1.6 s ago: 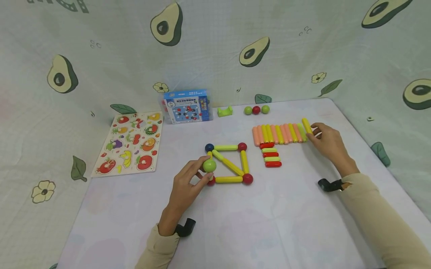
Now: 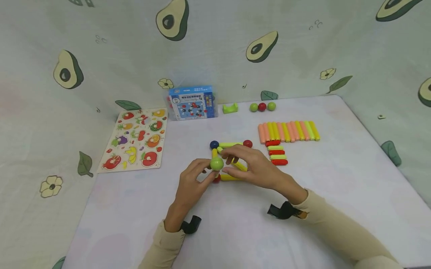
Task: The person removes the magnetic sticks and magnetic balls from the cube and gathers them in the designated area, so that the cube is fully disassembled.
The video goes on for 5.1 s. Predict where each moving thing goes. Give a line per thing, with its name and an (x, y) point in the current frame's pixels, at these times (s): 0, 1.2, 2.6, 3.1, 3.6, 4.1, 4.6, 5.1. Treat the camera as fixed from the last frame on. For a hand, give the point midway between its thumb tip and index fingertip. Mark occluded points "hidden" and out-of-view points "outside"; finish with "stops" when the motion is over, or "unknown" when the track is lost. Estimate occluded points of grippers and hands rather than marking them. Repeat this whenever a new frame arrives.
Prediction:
green magnetic ball: (217, 164) (245, 149) (282, 115) (283, 106) stops
left hand: (217, 170) (218, 171) (217, 171) (217, 171) (217, 171) (216, 170) (213, 163) (215, 170)
right hand: (224, 166) (245, 153) (284, 114) (285, 104) (284, 103) (283, 104) (247, 151) (218, 179)

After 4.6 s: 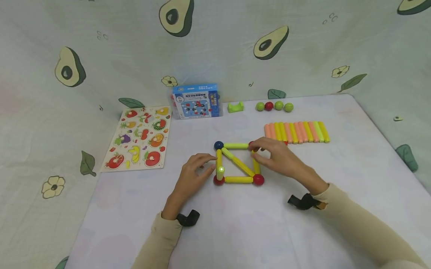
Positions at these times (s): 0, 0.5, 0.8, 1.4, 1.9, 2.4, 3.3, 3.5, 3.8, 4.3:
long light green magnetic stick: (221, 173) (221, 173) (220, 175) (234, 158) (263, 145) (283, 138) (313, 132) (321, 130) (328, 128) (335, 128)
right hand: (253, 153) (222, 181) (219, 183) (236, 167) (268, 153) (289, 146) (322, 139) (328, 136) (337, 134) (345, 132)

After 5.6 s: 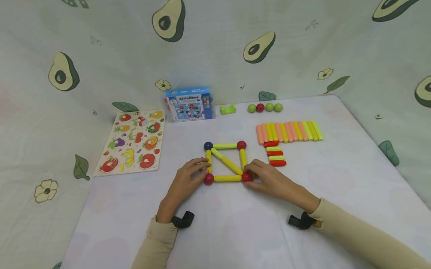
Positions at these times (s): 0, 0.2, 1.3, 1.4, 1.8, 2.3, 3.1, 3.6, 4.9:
red magnetic ball: (246, 177) (244, 175) (246, 175) (247, 176) (250, 175) (253, 176) (282, 129) (291, 110) (288, 105)
right hand: (247, 182) (243, 178) (245, 179) (244, 179) (247, 180) (248, 181) (280, 129) (293, 110) (289, 100)

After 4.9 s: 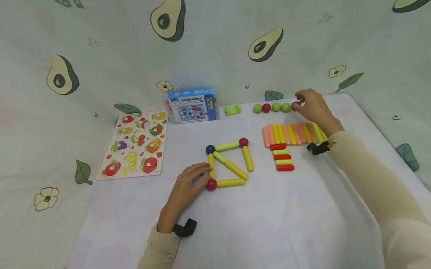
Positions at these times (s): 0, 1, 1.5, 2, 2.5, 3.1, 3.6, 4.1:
long yellow magnetic stick: (236, 170) (235, 169) (239, 171) (244, 174) (267, 158) (292, 144) (310, 136) (324, 132)
right hand: (297, 100) (238, 176) (241, 177) (246, 180) (269, 162) (296, 147) (315, 139) (330, 133)

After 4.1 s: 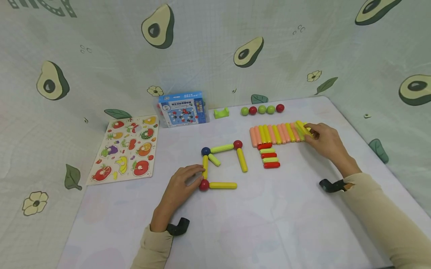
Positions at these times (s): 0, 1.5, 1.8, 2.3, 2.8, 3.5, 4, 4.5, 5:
long yellow magnetic stick: (242, 160) (242, 160) (239, 160) (231, 156) (235, 157) (266, 137) (289, 131) (303, 127) (315, 126)
right hand: (310, 132) (265, 151) (243, 164) (239, 160) (240, 160) (274, 142) (295, 134) (310, 130) (322, 127)

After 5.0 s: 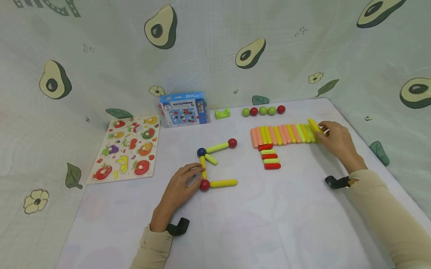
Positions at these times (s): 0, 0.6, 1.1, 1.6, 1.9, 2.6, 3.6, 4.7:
red magnetic ball: (232, 143) (232, 143) (232, 143) (231, 143) (231, 143) (245, 141) (285, 116) (289, 108)
right hand: (322, 129) (325, 131) (270, 142) (233, 146) (229, 148) (245, 143) (287, 117) (293, 106)

